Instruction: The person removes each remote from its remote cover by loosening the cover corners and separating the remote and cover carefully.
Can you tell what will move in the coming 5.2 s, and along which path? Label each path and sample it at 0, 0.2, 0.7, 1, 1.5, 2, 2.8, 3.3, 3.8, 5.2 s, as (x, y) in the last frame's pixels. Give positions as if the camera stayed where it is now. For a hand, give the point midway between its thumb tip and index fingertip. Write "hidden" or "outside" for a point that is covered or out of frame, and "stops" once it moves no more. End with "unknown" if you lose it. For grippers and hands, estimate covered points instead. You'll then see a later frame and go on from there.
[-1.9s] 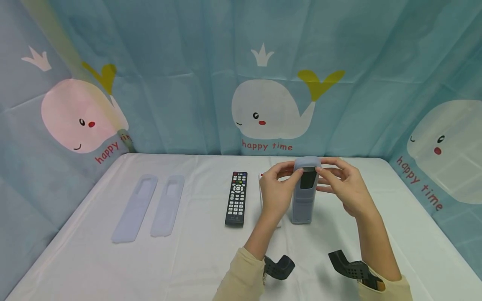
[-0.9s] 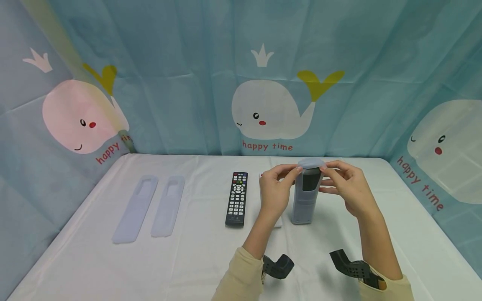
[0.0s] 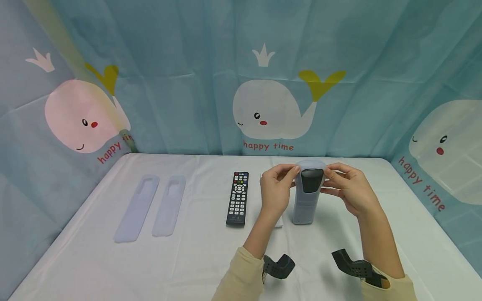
left hand: (295, 167) (295, 167) (294, 168) (293, 168) (295, 173) (295, 174) (295, 173) (296, 182) (300, 187) (299, 190)
right hand: (319, 170) (319, 169) (318, 168) (316, 167) (317, 169) (316, 167) (315, 171) (317, 176) (315, 184) (311, 193)

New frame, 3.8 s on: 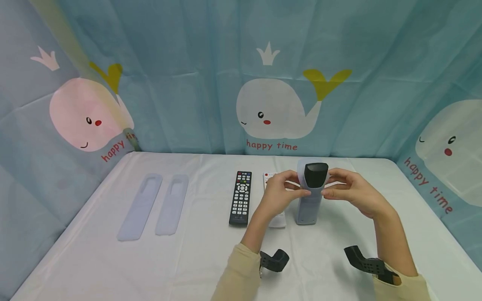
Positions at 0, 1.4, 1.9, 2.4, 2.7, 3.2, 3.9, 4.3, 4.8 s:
left hand: (304, 187) (303, 191) (303, 194) (302, 197) (302, 197) (301, 192) (301, 187) (302, 189) (302, 191)
right hand: (319, 185) (315, 193) (314, 195) (312, 196) (313, 197) (312, 192) (312, 179) (315, 176) (319, 173)

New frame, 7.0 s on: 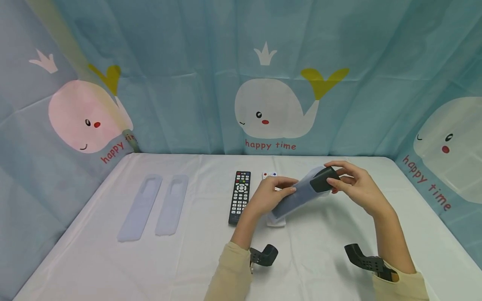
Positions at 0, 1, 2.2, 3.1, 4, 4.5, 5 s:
black remote control: (304, 192) (308, 185) (309, 186) (312, 184) (315, 183) stops
left hand: (294, 187) (272, 191) (269, 192) (267, 191) (265, 190) stops
right hand: (324, 173) (330, 169) (332, 170) (337, 169) (340, 168) stops

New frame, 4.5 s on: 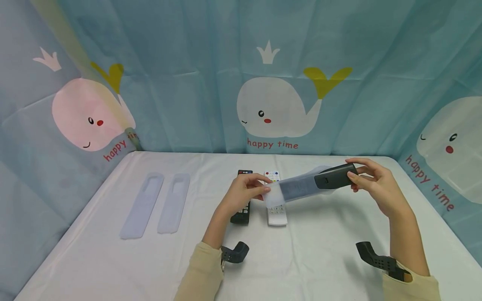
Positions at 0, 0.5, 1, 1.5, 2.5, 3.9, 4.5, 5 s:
black remote control: (319, 182) (320, 182) (324, 180) (327, 179) (329, 179) (333, 178) (336, 177) (336, 176)
translucent silicone remote cover: (299, 186) (298, 186) (297, 186) (296, 186) (292, 186) (286, 186) stops
left hand: (266, 188) (265, 188) (264, 187) (262, 187) (259, 185) (253, 184) stops
right hand: (344, 167) (346, 167) (350, 166) (353, 166) (357, 166) (361, 166) (363, 165) (366, 164)

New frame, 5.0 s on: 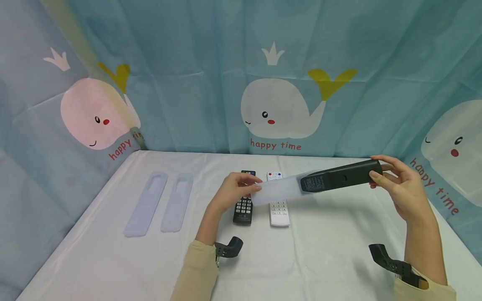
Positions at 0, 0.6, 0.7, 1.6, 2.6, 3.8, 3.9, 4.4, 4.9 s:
black remote control: (340, 177) (335, 177) (334, 177) (332, 178) (333, 175) (340, 168) stops
translucent silicone remote cover: (287, 188) (284, 193) (283, 194) (281, 198) (276, 197) (264, 188) (263, 188) (259, 186) (246, 188)
left hand: (256, 187) (266, 190) (267, 190) (277, 190) (273, 188) (256, 180) (255, 180) (250, 179) (238, 180)
right hand: (369, 165) (363, 164) (361, 164) (357, 164) (362, 159) (371, 158) (370, 157) (368, 155) (361, 157)

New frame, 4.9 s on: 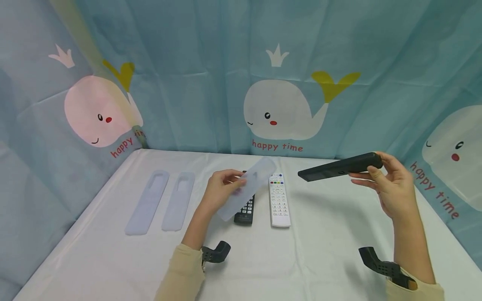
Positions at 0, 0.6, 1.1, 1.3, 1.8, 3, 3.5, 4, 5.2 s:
black remote control: (340, 168) (339, 169) (338, 169) (336, 170) (331, 172) (322, 181) (317, 184) (317, 186) (312, 192)
translucent silicone remote cover: (248, 188) (235, 192) (233, 192) (231, 193) (227, 194) (219, 195) (216, 197) (211, 200) (211, 202)
left hand: (240, 180) (228, 183) (226, 184) (225, 184) (221, 184) (212, 185) (209, 188) (206, 191) (201, 195)
right hand: (363, 159) (358, 163) (350, 168) (347, 170) (339, 173) (329, 177) (323, 179) (323, 183) (316, 197)

